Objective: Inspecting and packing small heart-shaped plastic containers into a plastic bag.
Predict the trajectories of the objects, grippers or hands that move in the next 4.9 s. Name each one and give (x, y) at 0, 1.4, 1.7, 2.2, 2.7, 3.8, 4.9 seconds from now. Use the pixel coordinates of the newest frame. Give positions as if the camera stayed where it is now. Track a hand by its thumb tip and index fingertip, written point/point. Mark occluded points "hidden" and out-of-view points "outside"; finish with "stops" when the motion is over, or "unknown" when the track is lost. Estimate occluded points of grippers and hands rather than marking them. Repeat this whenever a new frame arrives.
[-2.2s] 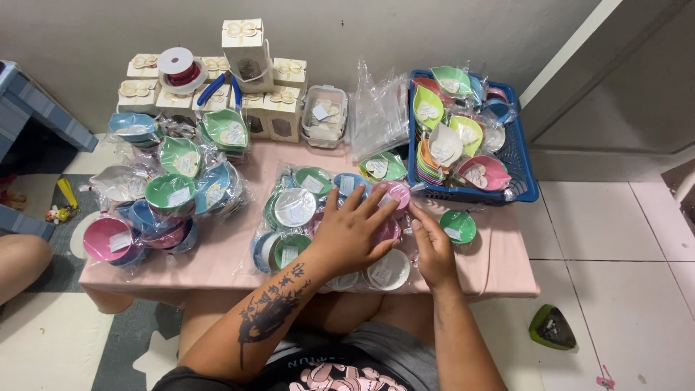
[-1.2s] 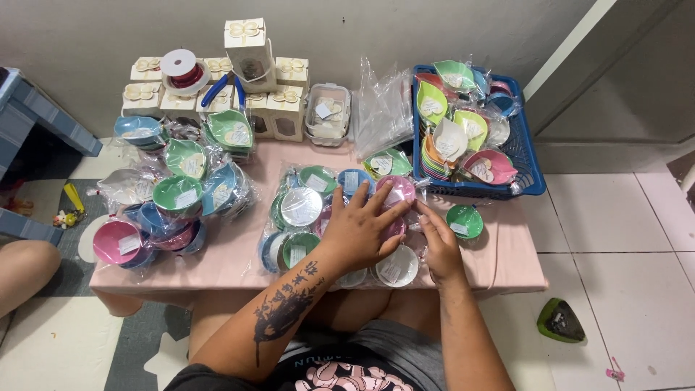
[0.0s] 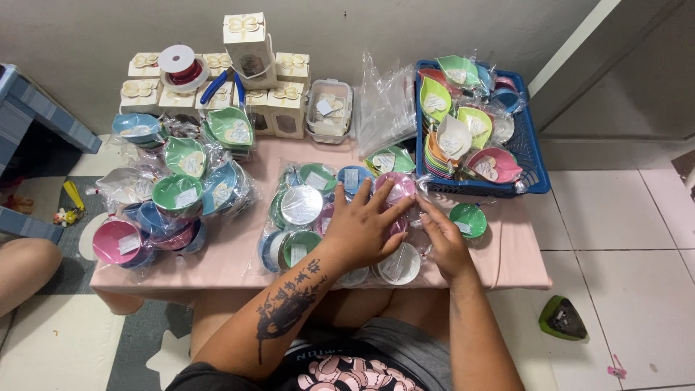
right hand: (427, 215)/(418, 195) (432, 194)/(437, 180) (430, 199)/(419, 194) (428, 210)/(415, 196) (439, 210)/(426, 197) (437, 268)/(441, 248) (429, 248)/(425, 243)

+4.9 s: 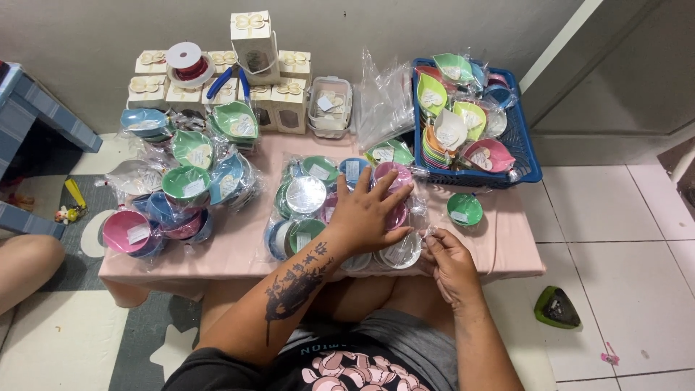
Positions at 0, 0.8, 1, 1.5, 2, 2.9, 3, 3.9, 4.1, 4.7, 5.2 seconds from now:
right hand: (428, 237)/(424, 232) (424, 241)/(418, 237) (425, 245)/(416, 239) (420, 237)/(416, 237) (415, 230)/(411, 232) (415, 229)/(425, 207) (415, 226)/(421, 205) (413, 213)/(414, 199) (414, 212)/(411, 201) (424, 187)/(433, 167) (425, 198)/(419, 188)

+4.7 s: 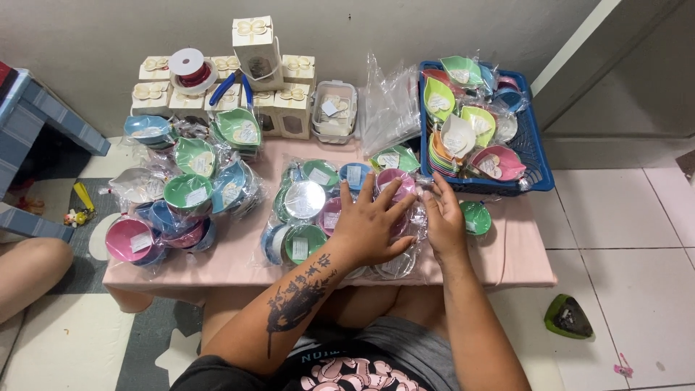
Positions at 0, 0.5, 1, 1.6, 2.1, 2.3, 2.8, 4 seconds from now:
clear plastic bag of small round colored bowls: (341, 219) (342, 220) (342, 221) (342, 223) (360, 232) (363, 232) (360, 229) (357, 227)
left hand: (413, 240)/(411, 197) (411, 244)/(412, 200) (412, 244)/(414, 199) (384, 229)/(396, 188) (305, 223)/(288, 196) (326, 219)/(298, 188) (318, 222)/(291, 186) (402, 243)/(403, 205)
right hand: (430, 195)/(439, 174) (431, 207)/(424, 196) (417, 215)/(418, 199) (425, 214)/(420, 199) (446, 217)/(438, 198) (440, 217)/(435, 199) (441, 214)/(433, 194) (433, 220)/(432, 210)

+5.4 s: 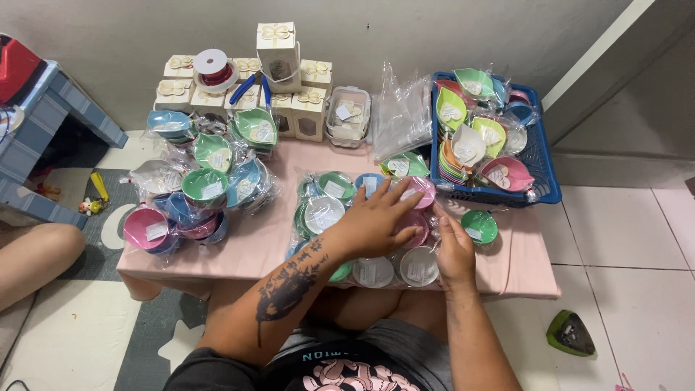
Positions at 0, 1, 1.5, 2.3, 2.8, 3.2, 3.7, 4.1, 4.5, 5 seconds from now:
clear plastic bag of small round colored bowls: (367, 230) (381, 243) (380, 205) (392, 200) (385, 195) stops
left hand: (421, 230)/(422, 194) (383, 190)/(390, 152) (353, 226)/(353, 142) (355, 201)/(355, 141) (353, 188)/(348, 129) (353, 182)/(360, 146) (360, 173)/(359, 139) (359, 180)/(361, 140) (355, 174)/(360, 135) (351, 170)/(365, 144)
right hand: (442, 218)/(433, 204) (415, 195)/(387, 188) (385, 221)/(363, 214) (426, 242)/(486, 135) (417, 211)/(445, 148) (425, 202)/(444, 155) (393, 209)/(484, 137) (424, 215)/(461, 137) (476, 164)/(450, 146) (466, 185)/(481, 142)

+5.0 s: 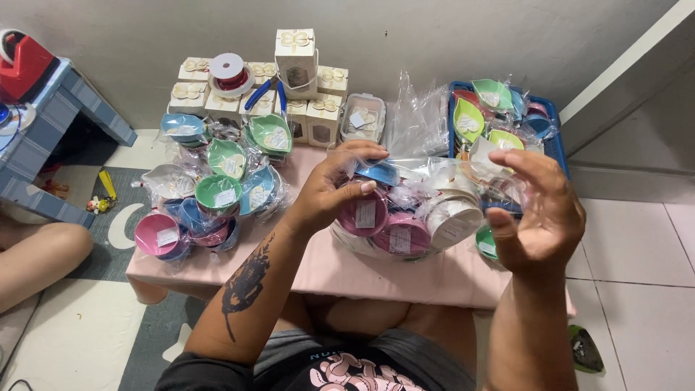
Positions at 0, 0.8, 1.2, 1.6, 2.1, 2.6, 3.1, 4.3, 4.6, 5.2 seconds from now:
clear plastic bag of small round colored bowls: (404, 210) (390, 204) (389, 201) (392, 196) (392, 195) (393, 256) (389, 252) (385, 222) (394, 218) (399, 215)
left hand: (370, 185)/(384, 158) (382, 192)/(387, 154) (373, 182)/(382, 160) (371, 187)/(380, 178) (389, 215)/(347, 151) (408, 230)/(379, 148) (345, 184)/(326, 182) (403, 226)/(382, 170) (392, 193)/(390, 175) (390, 173)/(380, 141)
right hand: (493, 209)/(509, 164) (399, 174)/(395, 169) (401, 178)/(389, 173) (397, 180)/(386, 176) (401, 174)/(391, 172) (404, 154)/(401, 160) (344, 173)/(337, 174) (380, 136)/(380, 133) (398, 145)/(397, 144) (400, 167)/(397, 167)

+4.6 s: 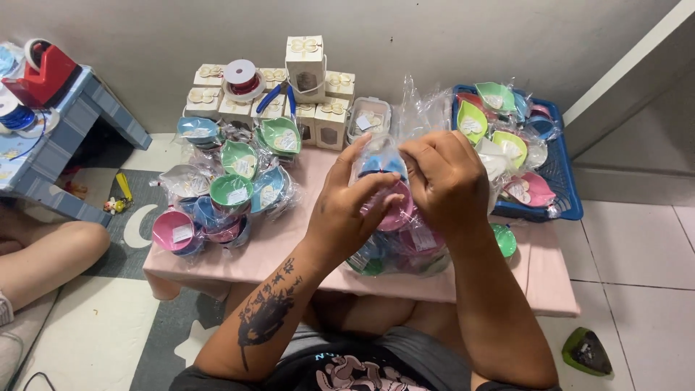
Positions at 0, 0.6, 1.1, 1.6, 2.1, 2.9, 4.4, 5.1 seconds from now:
clear plastic bag of small round colored bowls: (400, 217) (405, 215) (415, 201) (413, 197) (415, 191) (419, 193) (417, 196) (413, 199)
left hand: (398, 194)/(396, 177) (396, 175)/(387, 145) (391, 168)/(388, 166) (384, 158)/(381, 157) (391, 173)/(415, 155) (451, 187)/(452, 172) (443, 174)/(441, 186) (407, 165)/(422, 143)
right hand: (403, 148)/(402, 147) (406, 169)/(403, 169) (482, 188)/(561, 130) (483, 176)/(473, 164) (490, 171)/(479, 172) (507, 171)/(493, 174) (490, 207)/(486, 201) (461, 180)/(459, 180)

